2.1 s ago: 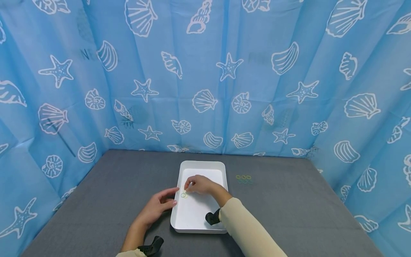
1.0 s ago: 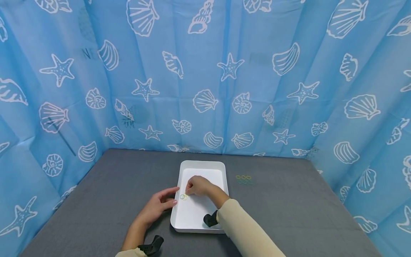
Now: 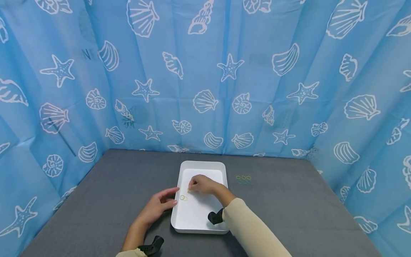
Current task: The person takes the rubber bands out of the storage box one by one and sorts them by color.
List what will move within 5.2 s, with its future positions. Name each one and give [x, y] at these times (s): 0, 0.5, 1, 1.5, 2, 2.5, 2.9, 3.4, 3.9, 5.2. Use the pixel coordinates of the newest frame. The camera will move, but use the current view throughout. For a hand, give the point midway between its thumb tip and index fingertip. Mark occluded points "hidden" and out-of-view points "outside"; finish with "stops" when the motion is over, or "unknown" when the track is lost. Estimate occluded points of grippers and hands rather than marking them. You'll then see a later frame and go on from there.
yellow rubber band: [189, 191] [199, 182] [213, 172] [227, 171] [239, 178] [250, 183] [255, 184] [257, 182] [256, 181] [254, 177]
right hand: [194, 190] [203, 180] [217, 171] [231, 171] [245, 178] [255, 184] [260, 184] [262, 183] [261, 183] [259, 178]

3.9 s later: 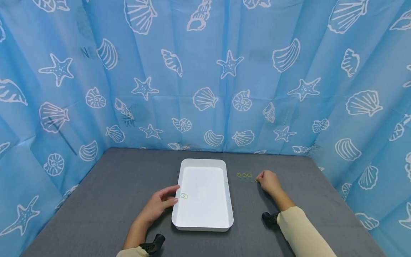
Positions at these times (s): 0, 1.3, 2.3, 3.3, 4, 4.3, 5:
right hand: [262, 181] [260, 176] [253, 166] [221, 167] [200, 176] [192, 182] [186, 191]

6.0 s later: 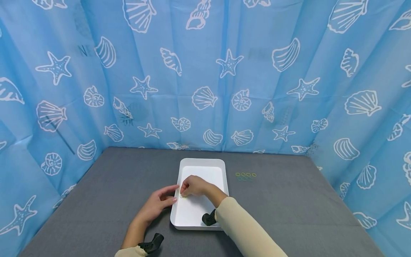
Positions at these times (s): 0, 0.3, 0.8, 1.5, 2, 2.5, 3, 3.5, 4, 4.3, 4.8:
green rubber band: [182, 194] [181, 194] [182, 193] [185, 188] [198, 175] [216, 177] [232, 180] [244, 184] [252, 181] stops
right hand: [186, 195] [186, 195] [187, 194] [190, 187] [203, 175] [220, 175] [237, 179] [249, 184] [257, 180] [259, 179] [260, 178]

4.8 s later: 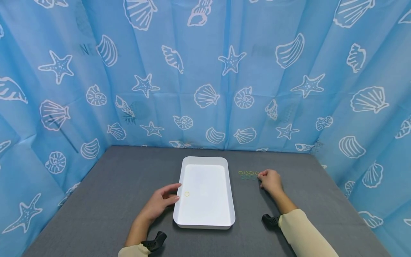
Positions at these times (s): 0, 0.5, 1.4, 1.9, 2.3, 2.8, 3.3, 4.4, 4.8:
right hand: [263, 177] [263, 177] [260, 171] [244, 164] [231, 164] [216, 171] [205, 177] [191, 190] [190, 193]

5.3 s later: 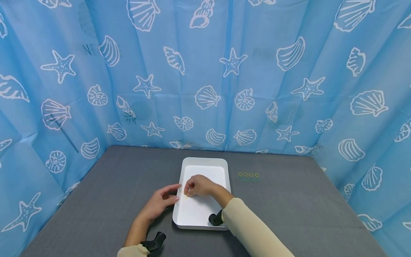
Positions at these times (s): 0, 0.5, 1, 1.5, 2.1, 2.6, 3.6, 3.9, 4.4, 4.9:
yellow rubber band: [186, 196] [187, 196] [189, 193] [197, 180] [218, 173] [232, 176] [257, 180] [260, 180] [262, 177] [263, 175]
right hand: [191, 195] [192, 195] [194, 191] [201, 180] [222, 172] [236, 175] [261, 179] [265, 179] [266, 177] [266, 175]

